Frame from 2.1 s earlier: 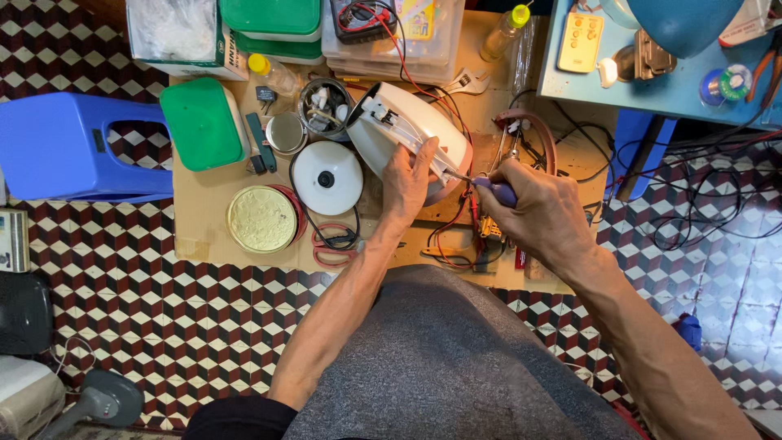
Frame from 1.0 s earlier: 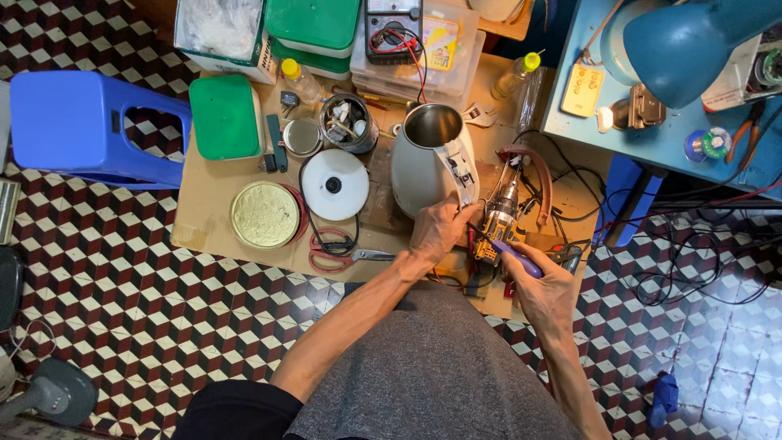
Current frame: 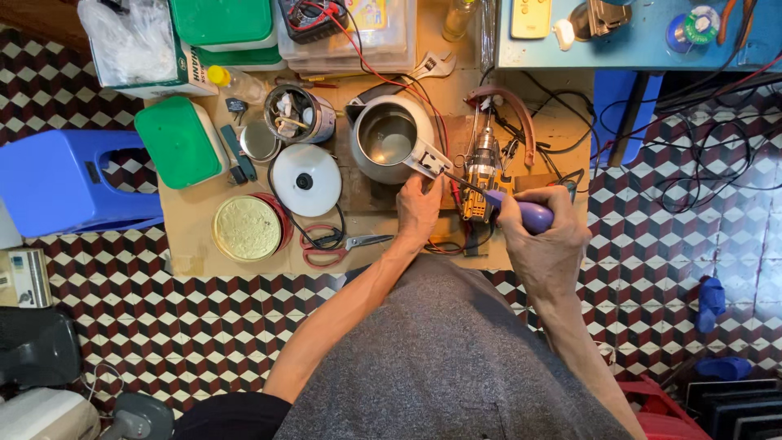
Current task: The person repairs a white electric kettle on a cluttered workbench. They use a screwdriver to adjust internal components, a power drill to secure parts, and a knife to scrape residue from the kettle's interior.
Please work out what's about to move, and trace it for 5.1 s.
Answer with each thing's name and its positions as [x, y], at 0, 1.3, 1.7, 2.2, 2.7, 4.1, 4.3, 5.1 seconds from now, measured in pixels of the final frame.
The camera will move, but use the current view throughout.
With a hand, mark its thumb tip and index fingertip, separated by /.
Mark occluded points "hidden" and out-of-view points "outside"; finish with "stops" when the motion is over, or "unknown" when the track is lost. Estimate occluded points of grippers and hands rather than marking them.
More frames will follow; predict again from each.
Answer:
purple-handled screwdriver: [503, 204] [493, 174] [483, 172] [487, 178] [479, 176] [507, 145] [500, 152] [518, 134]
left hand: [443, 174]/[437, 177] [446, 169]/[438, 171] [446, 169]/[439, 173] [444, 167]/[440, 166] [442, 190]/[435, 189] [481, 161]/[487, 136] [477, 163]/[483, 147] [470, 153]/[469, 140]
right hand: [508, 199]/[524, 200] [480, 172]/[505, 167] [501, 197]/[492, 169] [466, 173]/[489, 153] [475, 180]/[482, 164] [493, 129]/[503, 117] [496, 151]/[507, 121] [491, 131]/[531, 95]

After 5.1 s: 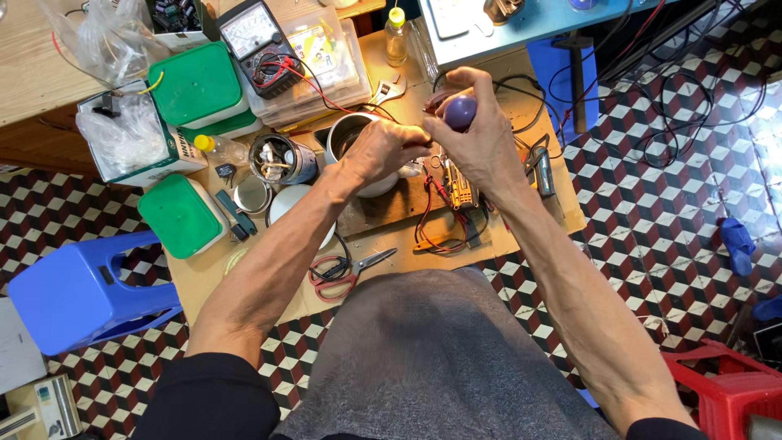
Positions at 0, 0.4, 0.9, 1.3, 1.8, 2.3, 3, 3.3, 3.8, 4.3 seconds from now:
white electric kettle: [357, 149] [361, 145] [363, 142] [372, 140] [369, 145] [371, 151] [374, 146] [373, 146] [374, 142] [366, 143]
purple-handled screwdriver: [452, 117] [447, 121] [486, 144] [492, 159] [493, 174] [482, 169] [483, 178] [480, 181] [471, 181] [484, 179]
left hand: [428, 154]/[424, 144] [423, 153]/[423, 142] [414, 154]/[414, 150] [417, 156]/[421, 151] [405, 121]/[417, 121] [430, 162]/[430, 162] [428, 167]/[430, 156] [421, 166]/[426, 154] [421, 157]/[424, 153] [451, 122]/[446, 119]
right hand: [430, 121]/[452, 84] [430, 136]/[438, 130] [464, 152]/[469, 156] [468, 169]/[475, 168] [471, 182]/[474, 183] [460, 181]/[469, 180] [464, 192]/[472, 189] [465, 193]/[472, 190] [458, 199]/[462, 197] [466, 193]/[469, 195]

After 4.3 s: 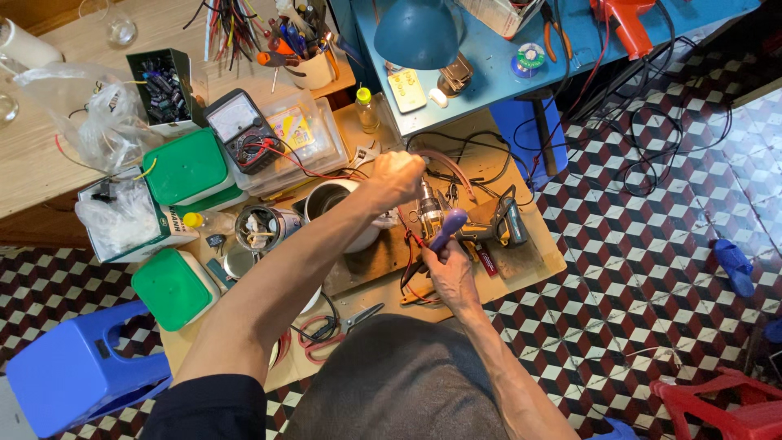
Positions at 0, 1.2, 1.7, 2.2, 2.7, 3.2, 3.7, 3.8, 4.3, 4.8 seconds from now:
white electric kettle: [341, 213] [341, 213] [341, 213] [319, 224] [317, 219] [319, 217] stops
purple-handled screwdriver: [442, 236] [447, 238] [412, 215] [358, 216] [364, 214] [409, 210] [402, 204] [400, 204] [400, 198] [389, 212]
left hand: [410, 185]/[406, 182] [403, 119]/[410, 125] [322, 221]/[318, 207] [327, 246]/[331, 233] [329, 248]/[336, 224] [357, 225]/[354, 212] [359, 221]/[355, 214] [358, 219]/[353, 218] [360, 221]/[357, 217] [359, 226]/[360, 212]
right hand: [426, 250]/[431, 251] [433, 244]/[435, 242] [396, 229]/[403, 229] [353, 230]/[355, 215] [360, 228]/[362, 209] [389, 224]/[391, 220] [382, 217]/[385, 218] [383, 219]/[384, 219] [382, 217]/[380, 216] [382, 221]/[383, 212]

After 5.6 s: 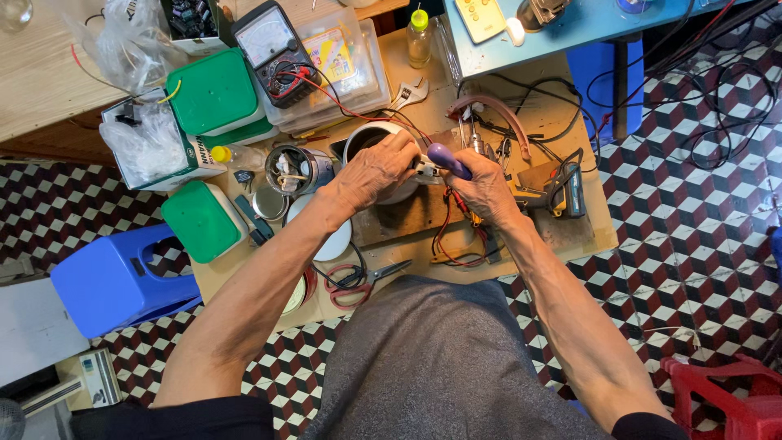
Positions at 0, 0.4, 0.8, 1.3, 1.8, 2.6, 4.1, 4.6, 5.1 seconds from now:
purple-handled screwdriver: [452, 164] [507, 179] [486, 226] [483, 219] [471, 238] [473, 230] [465, 225] [469, 231] [472, 205]
left hand: [417, 173]/[414, 155] [397, 194]/[388, 170] [411, 193]/[408, 160] [418, 190]/[423, 157] [420, 188]/[415, 145] [413, 179]/[410, 165] [410, 180]/[412, 164] [412, 179]/[413, 164] [411, 197]/[420, 168]
right hand: [445, 176]/[447, 166] [483, 180]/[488, 186] [474, 225]/[482, 211] [465, 214]/[473, 202] [455, 242]/[467, 222] [473, 245]/[467, 223] [465, 240]/[465, 220] [469, 243]/[472, 221] [463, 216]/[470, 209]

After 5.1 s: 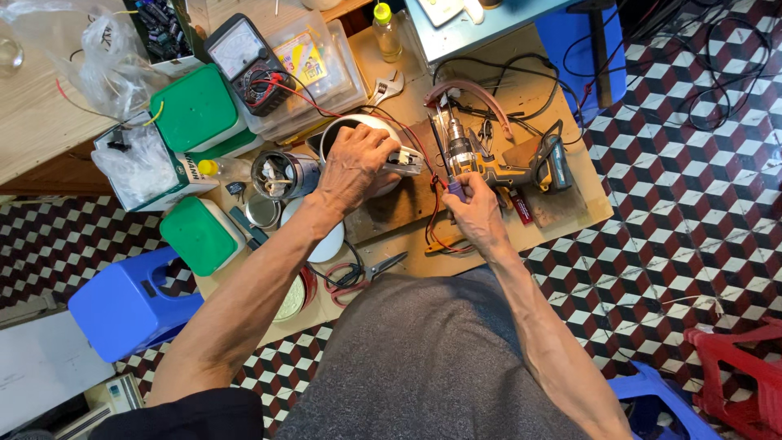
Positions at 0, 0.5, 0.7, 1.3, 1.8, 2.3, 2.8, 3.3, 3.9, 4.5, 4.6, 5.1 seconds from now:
white electric kettle: [359, 152] [355, 149] [354, 148] [347, 152] [353, 159] [355, 160] [349, 165] [337, 162] [344, 171] [353, 167] [354, 167] [346, 174]
purple-handled screwdriver: [453, 182] [444, 183] [443, 186] [468, 178] [430, 143] [413, 150] stops
left hand: [391, 180]/[394, 150] [399, 171]/[402, 146] [400, 171]/[399, 140] [379, 199]/[369, 184] [406, 174]/[404, 174] [407, 182]/[405, 178] [403, 189]/[403, 181] [361, 186]/[363, 175] [318, 183]/[341, 174] [317, 172]/[336, 176] [316, 170]/[336, 180] [317, 183]/[334, 187]
right hand: [446, 194]/[454, 187] [434, 194]/[441, 189] [433, 196]/[439, 192] [463, 185]/[472, 177] [436, 148]/[434, 139] [404, 174]/[400, 158] [393, 179]/[391, 162] [432, 152]/[433, 146] [429, 148]/[429, 139] [552, 101]/[535, 130] [546, 101]/[531, 124] [483, 124]/[478, 137]

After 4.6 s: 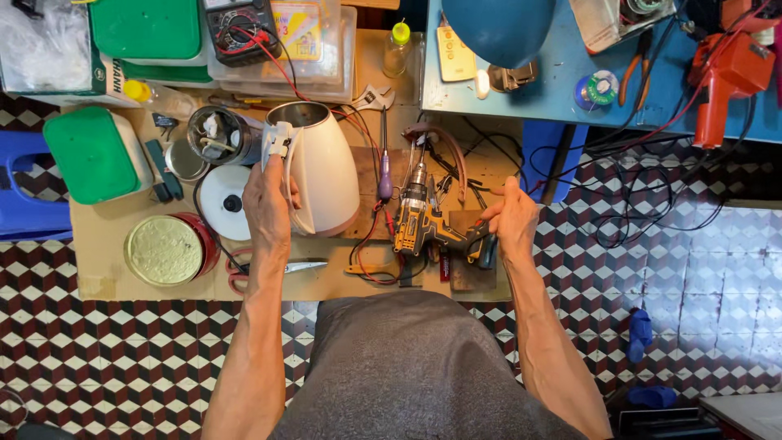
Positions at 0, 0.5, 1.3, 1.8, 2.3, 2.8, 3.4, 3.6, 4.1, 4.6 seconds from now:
white electric kettle: [313, 167] [304, 170] [291, 170] [279, 172] [299, 160] [299, 161] [299, 197] [315, 202] [321, 207] [326, 204]
left hand: [270, 157]/[288, 172] [265, 172]/[283, 179] [242, 165]/[263, 173] [224, 167]/[244, 159] [270, 183]/[282, 174] [277, 183]/[288, 179] [292, 262]/[284, 249] [302, 273]/[295, 258] [309, 276]/[300, 265] [313, 272]/[306, 264]
right hand: [512, 181]/[491, 192] [452, 177]/[442, 183] [392, 250]/[394, 265] [371, 292]/[375, 292] [427, 280]/[424, 283] [455, 256]/[449, 258] [452, 245]/[445, 248] [436, 247]/[431, 251] [409, 236]/[408, 239] [388, 235]/[390, 236]

